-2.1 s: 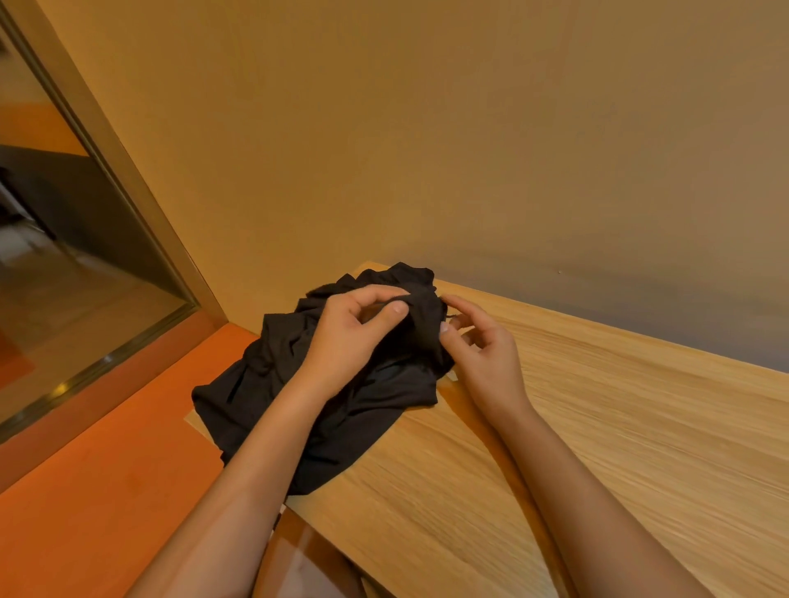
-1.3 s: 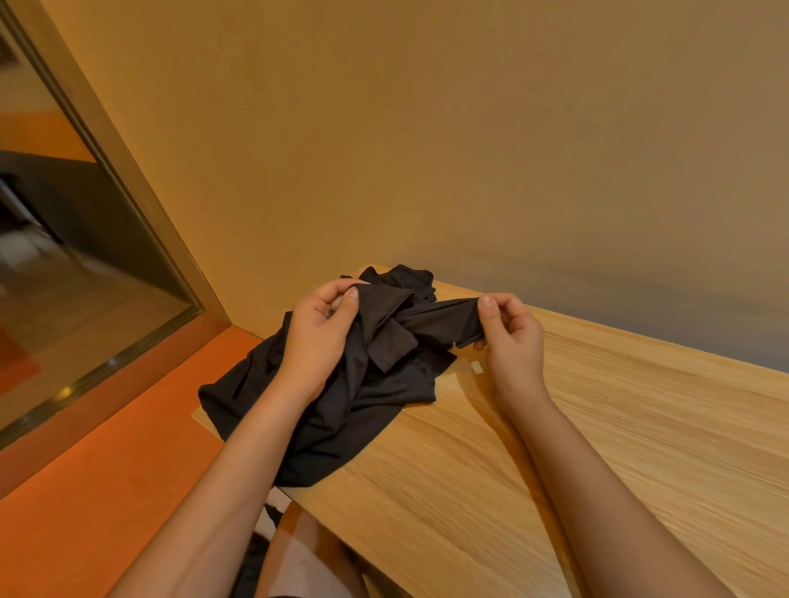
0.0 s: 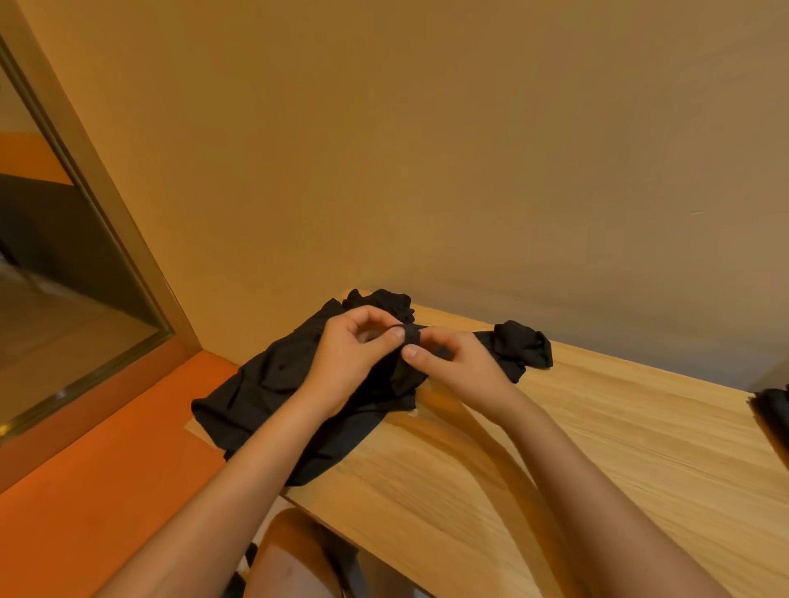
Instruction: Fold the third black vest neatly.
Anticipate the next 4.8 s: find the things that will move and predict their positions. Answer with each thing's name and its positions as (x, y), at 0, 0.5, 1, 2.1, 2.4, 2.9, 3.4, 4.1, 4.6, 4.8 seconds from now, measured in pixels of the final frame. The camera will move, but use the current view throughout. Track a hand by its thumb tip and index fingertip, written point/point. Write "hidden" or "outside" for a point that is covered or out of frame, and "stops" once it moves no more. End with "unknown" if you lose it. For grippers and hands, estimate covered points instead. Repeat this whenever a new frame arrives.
black sleeveless vest: (413, 355) (444, 344) (544, 362) (605, 342) (692, 161) (616, 429) (601, 462) (607, 463) (618, 467) (620, 476)
left hand: (399, 331)/(400, 327) (414, 334)/(426, 315) (466, 341)/(472, 337) (471, 253)/(502, 246) (486, 54)/(529, 1) (412, 403)/(438, 431) (415, 482)/(436, 452) (405, 468)/(417, 439) (410, 450)/(429, 438) (402, 453)/(412, 434)
right hand: (404, 347)/(398, 343) (466, 315)/(450, 308) (670, 280)/(649, 258) outside/(779, 252) outside outside outside outside outside outside

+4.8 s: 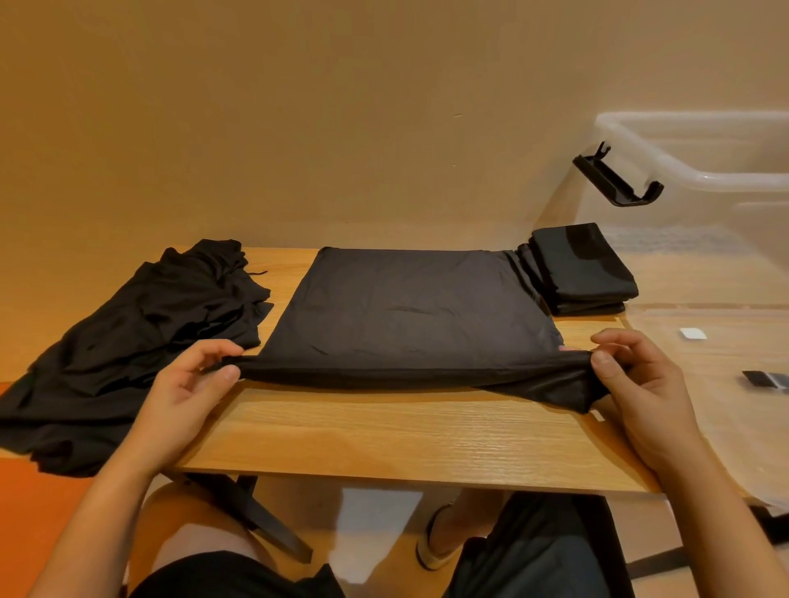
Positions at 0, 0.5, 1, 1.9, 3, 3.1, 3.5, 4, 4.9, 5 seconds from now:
black sleeveless vest: (414, 323) (427, 367) (425, 352) (419, 333) (419, 328) (420, 328) (435, 347) (429, 361) (420, 364) (420, 364)
left hand: (239, 371)/(247, 353) (244, 396)/(244, 364) (247, 360)/(250, 336) (284, 309)/(283, 296) (321, 401)/(332, 398) (323, 402)/(332, 401) (304, 429)/(321, 423) (289, 454)/(306, 443) (360, 421)/(366, 369) (360, 423)/(365, 369)
right hand: (595, 356)/(589, 340) (601, 377)/(599, 354) (589, 344)/(581, 325) (537, 297)/(532, 285) (517, 396)/(508, 394) (523, 402)/(509, 396) (544, 438)/(530, 431) (545, 463)/(532, 455) (460, 408)/(454, 358) (460, 410)/(454, 360)

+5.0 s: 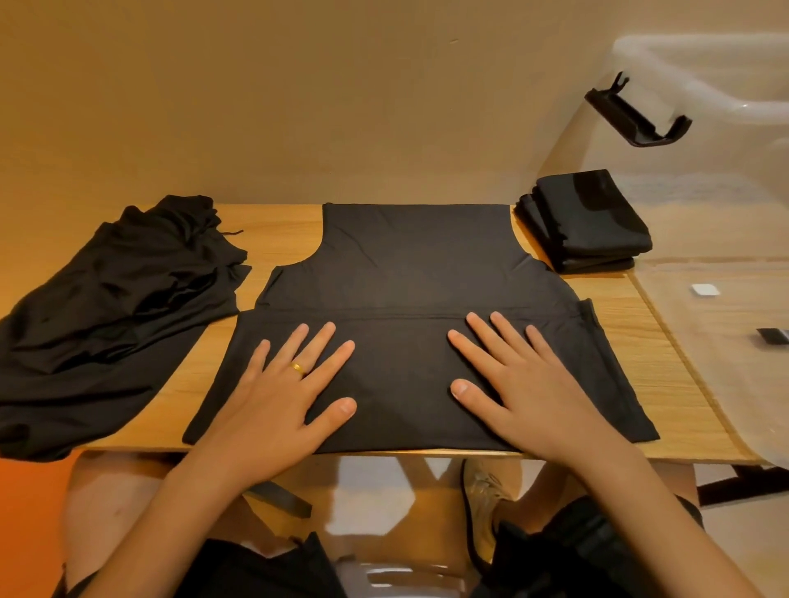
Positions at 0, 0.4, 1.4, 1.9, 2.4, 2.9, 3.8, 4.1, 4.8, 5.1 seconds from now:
black sleeveless vest: (414, 329) (419, 331) (419, 329) (418, 331) (419, 333) (412, 290) (415, 293) (418, 294) (409, 346) (408, 345)
left hand: (350, 396)/(354, 336) (328, 396)/(330, 338) (296, 354)/(293, 306) (257, 333)/(248, 330) (237, 316)/(237, 309) (256, 226)/(250, 224) (308, 384)/(327, 353) (298, 369)/(321, 357) (254, 463)/(283, 446) (322, 344)/(337, 342)
right hand: (459, 378)/(451, 324) (519, 371)/(514, 319) (537, 349)/(535, 302) (568, 320)/(581, 320) (595, 297)/(600, 297) (561, 208)/(575, 204) (510, 376)/(494, 344) (532, 363)/(509, 352) (540, 450)/(521, 436) (477, 337)/(467, 326)

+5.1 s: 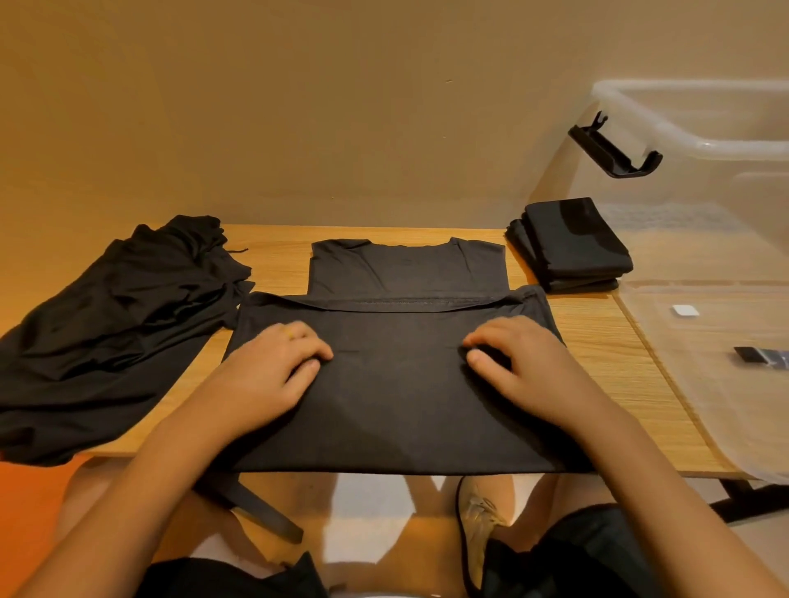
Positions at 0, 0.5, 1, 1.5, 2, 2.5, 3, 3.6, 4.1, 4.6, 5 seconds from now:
black sleeveless vest: (402, 360) (399, 353) (401, 353) (401, 353) (397, 351) (402, 326) stops
left hand: (320, 357)/(334, 356) (305, 302)/(303, 272) (269, 289)/(266, 266) (261, 296)/(259, 297) (246, 269)/(248, 253) (262, 219)/(283, 217) (299, 236)/(306, 225) (360, 256)/(353, 237) (317, 238)/(299, 221) (349, 257)/(331, 233) (371, 270)/(367, 243)
right hand: (468, 351)/(459, 342) (476, 302)/(481, 270) (516, 303)/(509, 279) (512, 290)/(519, 282) (519, 264)/(526, 259) (523, 211)/(504, 217) (492, 226)/(480, 218) (426, 256)/(432, 235) (457, 242)/(479, 218) (456, 250)/(460, 231) (408, 264)/(402, 239)

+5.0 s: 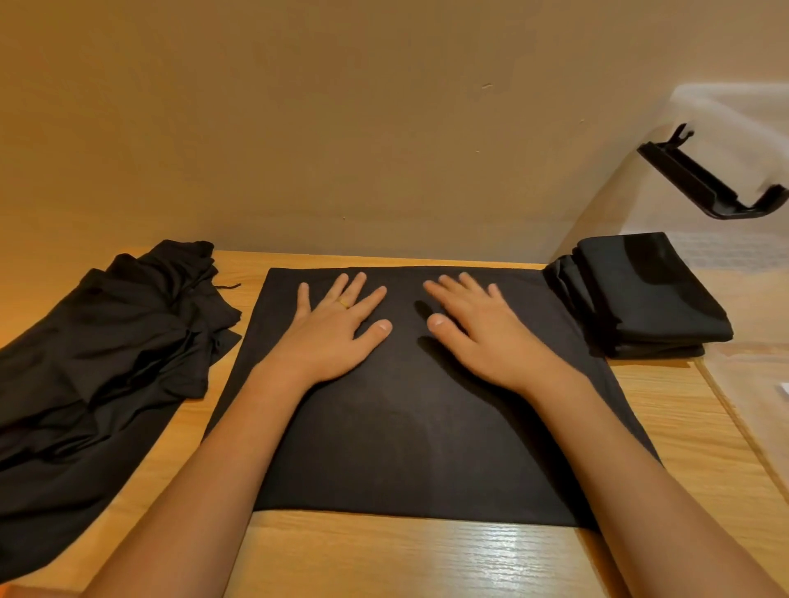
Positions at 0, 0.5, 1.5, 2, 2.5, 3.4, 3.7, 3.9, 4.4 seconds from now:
black sleeveless vest: (422, 388) (422, 388) (422, 388) (422, 388) (416, 381) (394, 411) (394, 406) (394, 400) (388, 389)
left hand: (386, 317)/(382, 280) (382, 319)/(375, 282) (255, 453)/(286, 390) (218, 559)/(254, 503) (153, 521)/(205, 453) (233, 329)/(265, 325) (244, 309)/(270, 307) (241, 295)/(269, 291) (252, 276)/(278, 275)
right hand: (433, 315)/(426, 280) (448, 334)/(439, 299) (574, 483)/(535, 430) (622, 575)/(584, 515) (679, 488)/(642, 476) (540, 323)/(513, 328) (525, 319)/(505, 305) (528, 301)/(507, 288) (520, 280)/(508, 269)

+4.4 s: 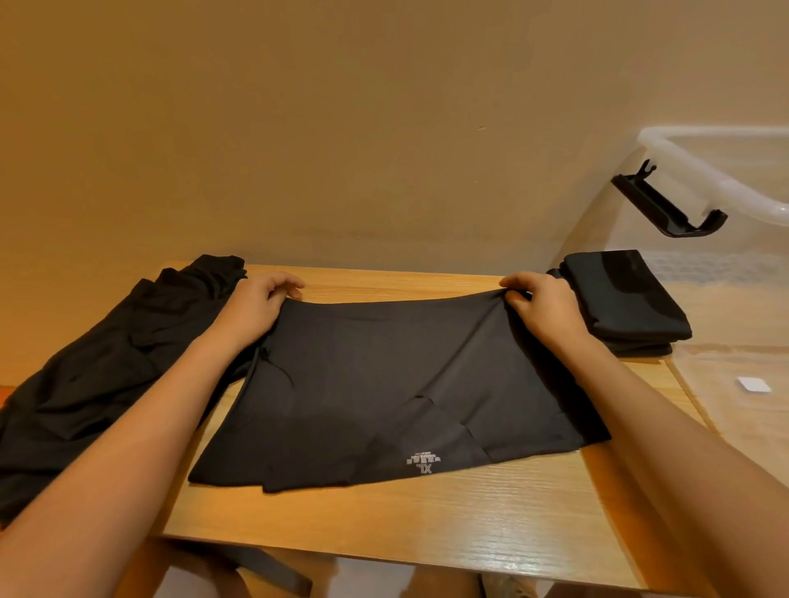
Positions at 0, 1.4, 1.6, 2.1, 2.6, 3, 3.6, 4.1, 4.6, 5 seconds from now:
black sleeveless vest: (397, 388) (402, 352) (399, 350) (404, 349) (417, 371) (417, 375) (418, 390) (420, 393) (420, 399) (416, 417)
left hand: (281, 285)/(304, 285) (326, 272)/(331, 254) (331, 348)/(339, 319) (294, 416)/(303, 410) (290, 432)/(304, 416) (330, 466)/(336, 420) (305, 484)/(322, 461) (300, 458)/(311, 464) (311, 485)/(323, 472) (313, 519)/(329, 508)
right hand: (512, 291)/(502, 281) (482, 287)/(479, 268) (470, 352)/(461, 321) (494, 402)/(492, 399) (498, 406)/(484, 381) (519, 430)/(501, 410) (533, 492)/(513, 460) (539, 471)/(530, 475) (534, 488)/(521, 485) (544, 497)/(541, 509)

